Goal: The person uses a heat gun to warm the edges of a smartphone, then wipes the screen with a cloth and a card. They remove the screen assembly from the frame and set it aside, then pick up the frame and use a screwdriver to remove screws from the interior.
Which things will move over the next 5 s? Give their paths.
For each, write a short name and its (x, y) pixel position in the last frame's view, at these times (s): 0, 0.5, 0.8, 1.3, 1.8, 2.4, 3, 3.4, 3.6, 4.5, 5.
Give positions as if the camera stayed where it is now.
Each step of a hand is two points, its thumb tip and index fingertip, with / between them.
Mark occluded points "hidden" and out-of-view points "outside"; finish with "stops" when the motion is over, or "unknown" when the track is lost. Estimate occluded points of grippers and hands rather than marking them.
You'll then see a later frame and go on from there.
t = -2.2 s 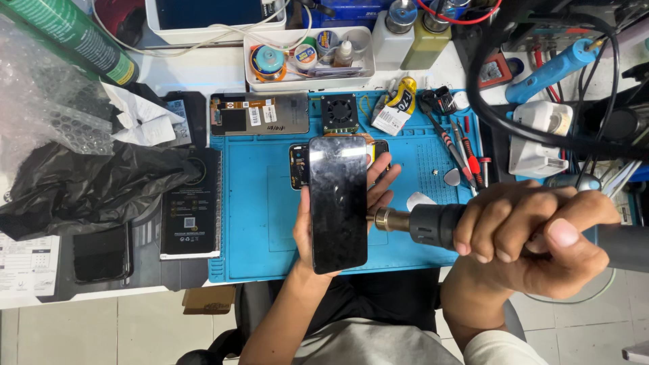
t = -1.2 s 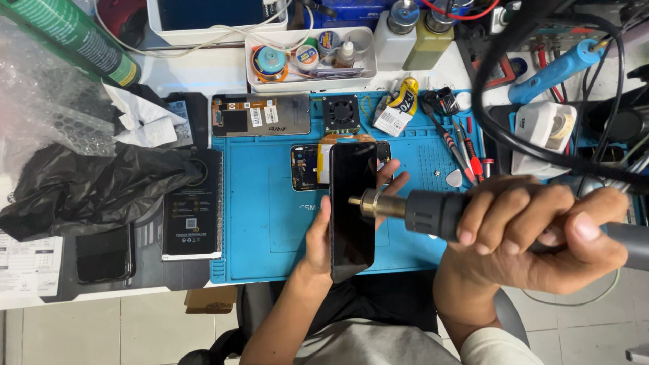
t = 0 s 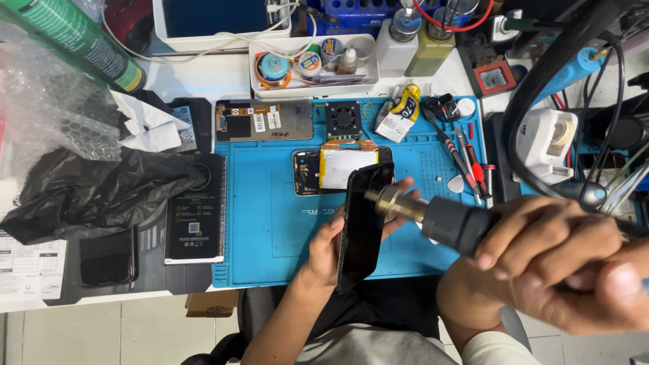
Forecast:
black smartphone: (364, 225) (366, 230) (364, 232) (361, 225) (343, 211) (336, 210) (339, 212) (349, 216) (358, 222) (375, 235) (376, 234)
hot air gun: (507, 241) (500, 254) (516, 245) (489, 254) (473, 264) (488, 265) (490, 255) (504, 251) (522, 237) (526, 246) (535, 231)
left hand: (336, 218)/(394, 179) (337, 223)/(396, 181) (334, 222)/(397, 181) (328, 213)/(395, 177) (308, 197)/(364, 159) (302, 192)/(356, 158) (303, 194)/(359, 161) (312, 200)/(380, 168) (324, 207)/(391, 176) (351, 224)/(409, 194) (352, 226)/(406, 197)
right hand: (611, 281)/(587, 270) (604, 307)/(585, 293) (612, 298)/(584, 283) (581, 276)/(569, 273) (504, 266)/(502, 269) (502, 264)/(510, 273) (528, 251)/(528, 262) (576, 259)/(570, 262) (644, 269)/(599, 262) (640, 302)/(598, 279) outside/(615, 262)

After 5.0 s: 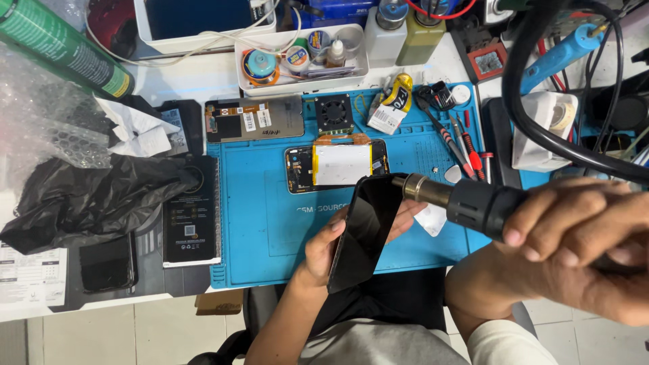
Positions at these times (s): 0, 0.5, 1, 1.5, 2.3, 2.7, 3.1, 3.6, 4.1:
black smartphone: (365, 231) (367, 235) (364, 232) (361, 227) (344, 213) (344, 214) (343, 212) (339, 210) (333, 208)
hot air gun: (527, 223) (520, 235) (529, 224) (499, 245) (463, 259) (460, 274) (458, 280) (454, 286) (470, 282)
left hand: (340, 224)/(396, 192) (344, 223)/(399, 193) (337, 225)/(398, 190) (330, 213)/(392, 175) (314, 192)/(371, 161) (312, 195)/(368, 161) (311, 194)/(366, 159) (306, 190)/(360, 156) (299, 188)/(352, 154)
right hand: outside/(609, 253) outside/(606, 260) outside/(610, 244) (602, 252)/(582, 253) (505, 263)/(501, 269) (495, 284)/(498, 284) (484, 293)/(485, 292) (483, 307)/(491, 296) (487, 302)/(500, 296)

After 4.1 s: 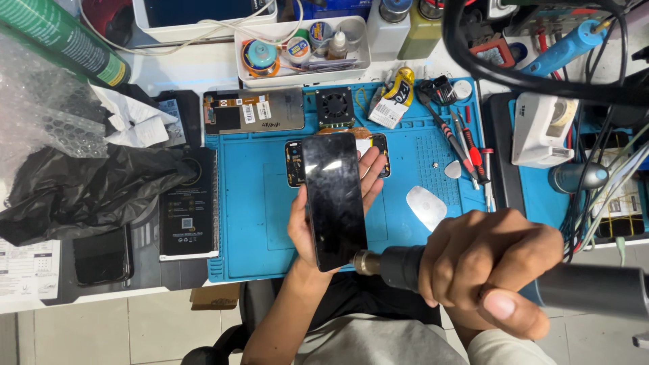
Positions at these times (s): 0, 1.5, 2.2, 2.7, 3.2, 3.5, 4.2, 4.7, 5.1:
black smartphone: (335, 202) (345, 209) (350, 215) (362, 220) (363, 220) (360, 216) (346, 208) (344, 205) (341, 205)
hot air gun: (477, 278) (517, 216) (515, 215) (504, 222) (497, 237) (487, 261) (465, 283) (472, 274) (482, 273)
left hand: (300, 182)/(355, 147) (310, 191)/(379, 161) (315, 197)/(380, 160) (336, 201)/(392, 171) (338, 203)/(399, 175) (333, 196)/(395, 168) (315, 186)/(374, 157) (313, 183)/(369, 152) (307, 184)/(367, 152)
right hand: (494, 298)/(507, 292) (624, 238)/(567, 237) (604, 231)/(582, 232) (595, 246)/(565, 247) (594, 256)/(582, 256) (555, 269)/(550, 269) (491, 294)/(497, 296) (496, 286)/(503, 293) (492, 280)/(511, 289)

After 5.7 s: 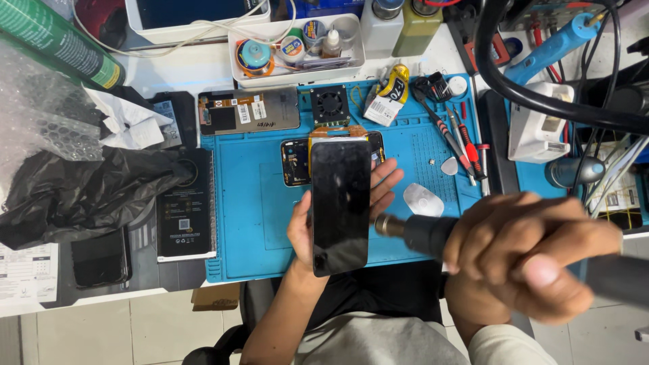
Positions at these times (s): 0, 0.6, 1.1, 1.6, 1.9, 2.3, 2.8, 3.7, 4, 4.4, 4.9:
black smartphone: (341, 208) (358, 223) (352, 216) (347, 214) (348, 216) (356, 220) (346, 213) (349, 219) (347, 215) (341, 209) (342, 208)
hot air gun: (492, 251) (502, 218) (467, 277) (466, 276) (466, 272) (490, 214) (459, 284) (513, 194) (502, 204) (494, 253) (463, 264)
left hand: (304, 189)/(372, 158) (326, 211)/(384, 177) (319, 199)/(386, 162) (314, 193)/(377, 158) (315, 198)/(379, 161) (322, 202)/(388, 176) (313, 193)/(379, 157) (315, 202)/(380, 166) (311, 198)/(375, 161) (304, 193)/(370, 155) (307, 190)/(365, 151)
right hand: (541, 260)/(548, 262) (594, 238)/(573, 248) (509, 300)/(508, 296) (494, 287)/(497, 290) (509, 289)/(510, 284) (591, 227)/(588, 227) (479, 312)/(490, 305) (598, 204)/(587, 209) (579, 212)/(577, 215) (529, 260)/(533, 263) (489, 270)/(493, 272)

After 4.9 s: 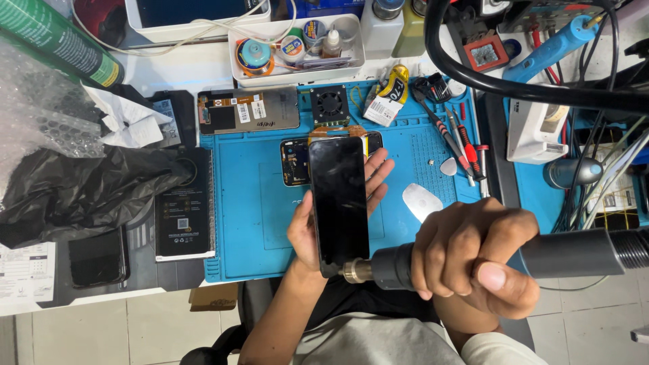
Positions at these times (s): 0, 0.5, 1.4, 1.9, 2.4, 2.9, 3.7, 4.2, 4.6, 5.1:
black smartphone: (340, 207) (358, 220) (355, 219) (367, 221) (343, 203) (342, 209) (363, 223) (337, 205) (342, 212) (367, 228)
hot air gun: (461, 262) (506, 210) (527, 201) (503, 223) (456, 281) (499, 256) (494, 237) (474, 276) (518, 239) (528, 223)
left hand: (305, 189)/(363, 150) (331, 205)/(386, 167) (322, 202)/(390, 169) (349, 202)/(400, 177) (312, 179)/(373, 154) (307, 186)/(377, 159) (337, 205)/(402, 179) (299, 181)/(363, 150) (304, 191)/(375, 160) (339, 220)/(396, 176)
right hand: (488, 267)/(491, 270) (620, 238)/(580, 231) (642, 226)/(593, 218) (609, 244)/(590, 244) (478, 284)/(484, 289) (549, 262)/(546, 269) (602, 252)/(584, 254) (508, 292)/(511, 292) (603, 250)/(594, 253) outside/(611, 260)

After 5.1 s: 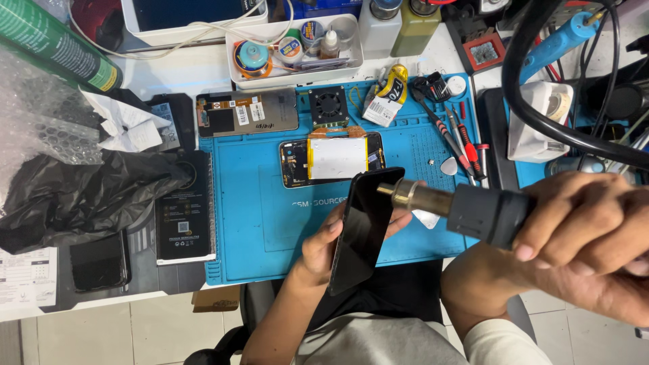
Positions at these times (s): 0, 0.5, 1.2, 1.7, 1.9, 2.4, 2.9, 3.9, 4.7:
black smartphone: (364, 229) (331, 208) (355, 221) (357, 217) (341, 210) (355, 226) (360, 225) (355, 224) (332, 203)
hot air gun: (527, 223) (473, 274) (535, 205) (492, 249) (472, 268) (518, 216) (483, 266) (519, 211) (470, 272)
left hand: (335, 222)/(393, 177) (294, 194)/(355, 152) (323, 210)/(383, 166) (327, 203)/(384, 162) (305, 193)/(371, 154) (323, 212)/(386, 169) (328, 216)/(392, 169) (324, 214)/(385, 170) (295, 184)/(354, 148)
right hand: outside/(610, 261) (525, 290)/(520, 288) outside/(615, 231) (584, 258)/(569, 260) (508, 280)/(513, 279) (604, 241)/(592, 247) (589, 289)/(570, 282) (619, 258)/(584, 247) (509, 291)/(509, 287)

